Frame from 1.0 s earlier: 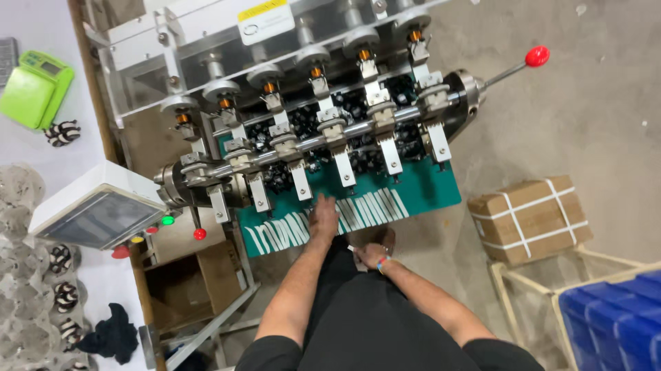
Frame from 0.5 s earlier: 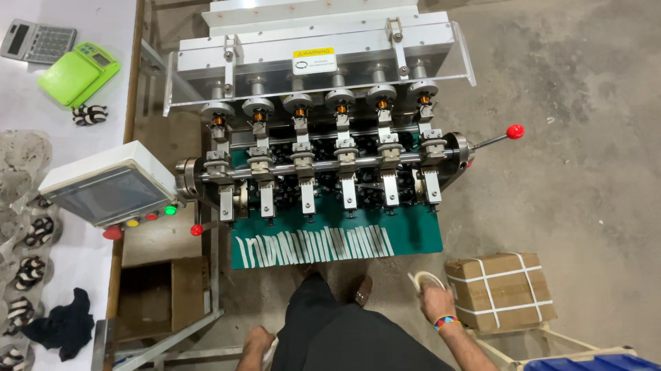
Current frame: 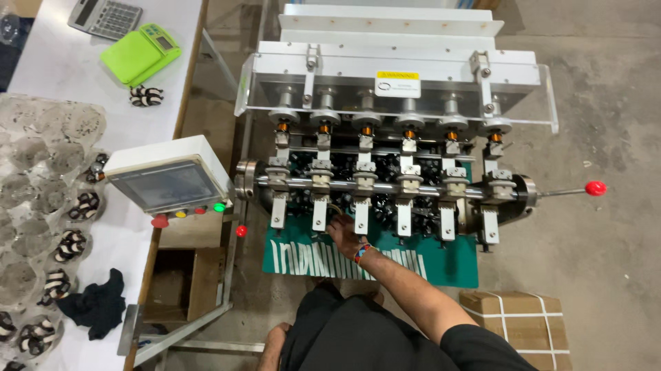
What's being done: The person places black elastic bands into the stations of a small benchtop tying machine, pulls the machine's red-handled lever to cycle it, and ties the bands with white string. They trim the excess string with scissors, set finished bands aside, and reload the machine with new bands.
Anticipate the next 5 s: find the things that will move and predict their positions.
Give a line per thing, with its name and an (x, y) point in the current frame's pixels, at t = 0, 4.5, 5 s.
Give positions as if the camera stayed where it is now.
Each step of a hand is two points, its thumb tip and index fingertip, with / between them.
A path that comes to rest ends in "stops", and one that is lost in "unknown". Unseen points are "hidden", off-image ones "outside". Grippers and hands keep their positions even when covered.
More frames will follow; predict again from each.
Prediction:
roll of white tape: (333, 214) (311, 204) (311, 204)

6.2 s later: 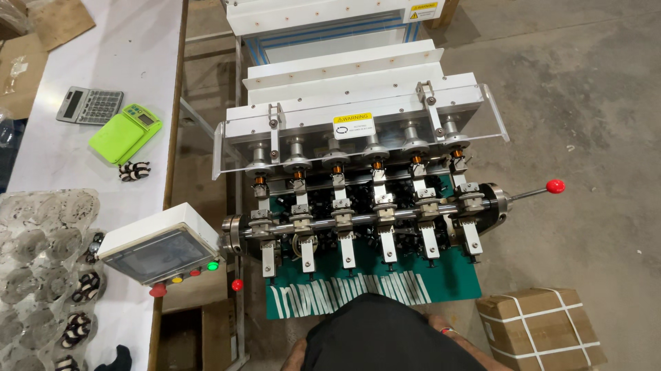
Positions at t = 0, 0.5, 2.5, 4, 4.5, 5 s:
black-handled scissors: hidden hidden hidden hidden (442, 237) (374, 295)
long lever with red knob: (540, 191) (540, 191) (515, 205) (538, 188) stops
left hand: (315, 336)/(317, 336) (304, 344)/(306, 345) (236, 254)/(256, 260) (327, 332)/(322, 343) (329, 319)/(328, 330) (324, 329)/(321, 334)
right hand: (413, 321)/(413, 312) (431, 323)/(428, 319) (517, 213)/(522, 224) (427, 234)/(426, 227) (429, 249)/(433, 239) (389, 304)/(387, 292)

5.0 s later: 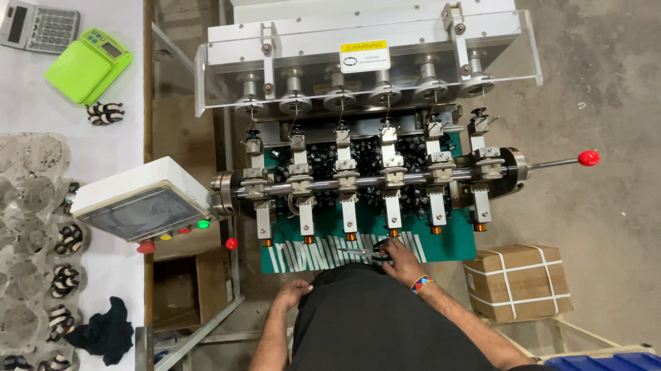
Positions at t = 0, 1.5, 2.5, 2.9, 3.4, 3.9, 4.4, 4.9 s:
black-handled scissors: (370, 253) (339, 262) (345, 260) (371, 262) (548, 224) (523, 139) (538, 150) (586, 171)
left hand: (318, 282)/(315, 286) (296, 285)/(296, 289) (299, 280)/(299, 279) (310, 288)/(313, 287) (421, 223)/(424, 225) (471, 127)/(455, 131) (476, 110)/(470, 111) (479, 138)/(482, 132)
right hand: (384, 262)/(384, 250) (344, 271)/(345, 258) (352, 271)/(354, 255) (380, 272)/(380, 258) (568, 231)/(552, 212) (536, 151)/(526, 123) (553, 157)/(537, 136) (598, 182)/(577, 159)

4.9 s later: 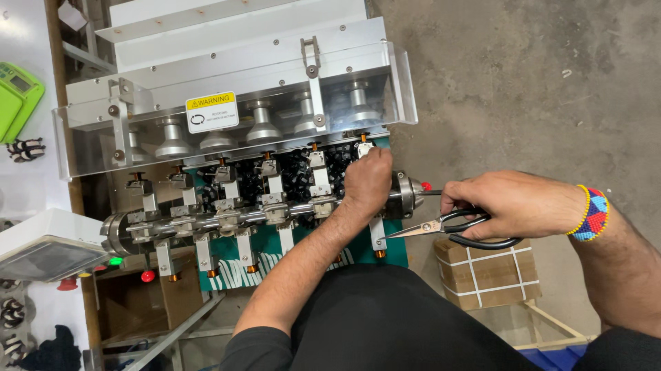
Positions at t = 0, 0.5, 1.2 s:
black-handled scissors: (450, 227) (359, 187) (403, 236)
left hand: (384, 165)/(385, 159) (320, 173)/(309, 178) (341, 166)/(338, 166)
right hand: (459, 241)/(445, 211) (366, 205)/(364, 170) (412, 248)/(398, 222)

